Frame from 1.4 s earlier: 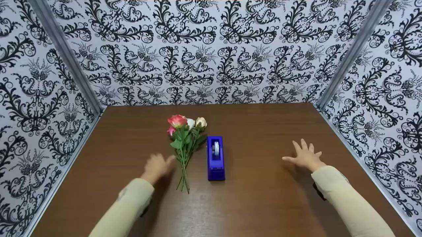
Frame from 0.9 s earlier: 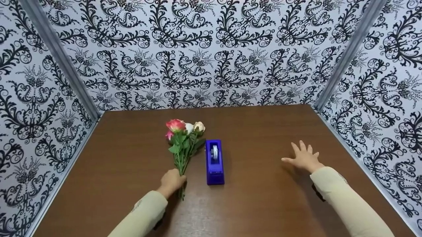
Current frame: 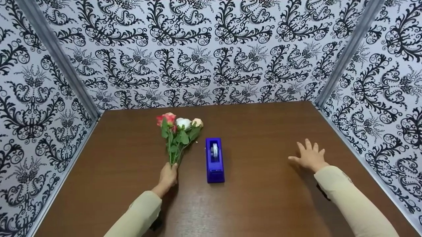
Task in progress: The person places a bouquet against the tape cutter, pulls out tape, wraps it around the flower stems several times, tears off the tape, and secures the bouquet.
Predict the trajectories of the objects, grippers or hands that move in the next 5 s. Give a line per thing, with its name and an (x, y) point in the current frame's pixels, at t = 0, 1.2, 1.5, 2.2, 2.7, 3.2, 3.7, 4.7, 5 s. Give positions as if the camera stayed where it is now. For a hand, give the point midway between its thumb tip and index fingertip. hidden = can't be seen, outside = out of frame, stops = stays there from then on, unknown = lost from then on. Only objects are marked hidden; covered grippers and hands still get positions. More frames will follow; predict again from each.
bouquet of roses: (177, 140) (262, 165) (265, 188) (261, 193) (261, 194) stops
left hand: (177, 168) (220, 183) (224, 200) (218, 195) (216, 196) (210, 166) (214, 170) (212, 172) unknown
right hand: (295, 152) (312, 146) unknown

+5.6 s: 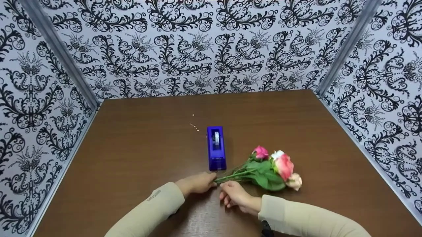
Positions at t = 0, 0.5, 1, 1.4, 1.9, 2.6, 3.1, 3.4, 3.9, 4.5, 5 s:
left hand: (216, 186) (221, 190) (221, 189) (220, 188) (220, 188) (220, 192) (223, 190) (224, 186) (221, 180) stops
right hand: (221, 189) (220, 190) (220, 189) (220, 190) (219, 189) (221, 189) (224, 189) (227, 185) (229, 172) stops

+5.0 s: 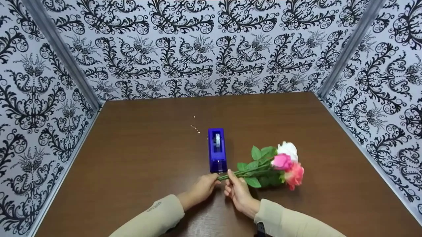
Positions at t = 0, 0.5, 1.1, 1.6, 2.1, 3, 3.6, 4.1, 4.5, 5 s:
bouquet of roses: (264, 168) (261, 159) (260, 160) (263, 157) (266, 155) (265, 163) (264, 161) (265, 161) (263, 166) (262, 164)
left hand: (221, 183) (222, 181) (220, 184) (219, 181) (220, 177) (217, 177) (218, 173) stops
right hand: (229, 175) (229, 173) (226, 172) (232, 172) (230, 170) (230, 169) (228, 167) stops

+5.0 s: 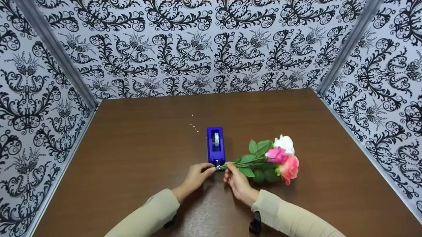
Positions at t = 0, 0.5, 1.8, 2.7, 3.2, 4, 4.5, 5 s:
bouquet of roses: (262, 163) (260, 159) (260, 146) (261, 156) (261, 154) (260, 157) (272, 146) (271, 134)
left hand: (216, 170) (216, 171) (214, 170) (211, 169) (214, 160) (217, 162) (214, 171) (219, 170)
right hand: (227, 165) (228, 164) (226, 161) (222, 162) (222, 163) (222, 172) (230, 160) (232, 157)

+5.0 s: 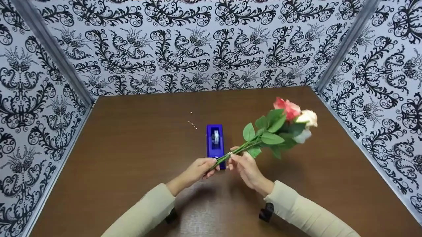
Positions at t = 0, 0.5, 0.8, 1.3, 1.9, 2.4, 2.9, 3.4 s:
bouquet of roses: (270, 132) (267, 124) (265, 124) (257, 121) (237, 123) (228, 117) (187, 113) (179, 129)
left hand: (218, 168) (226, 173) (228, 178) (232, 178) (229, 176) (223, 170) (191, 160) (182, 166)
right hand: (232, 155) (231, 158) (233, 159) (233, 161) (225, 164) (226, 160) (262, 146) (280, 145)

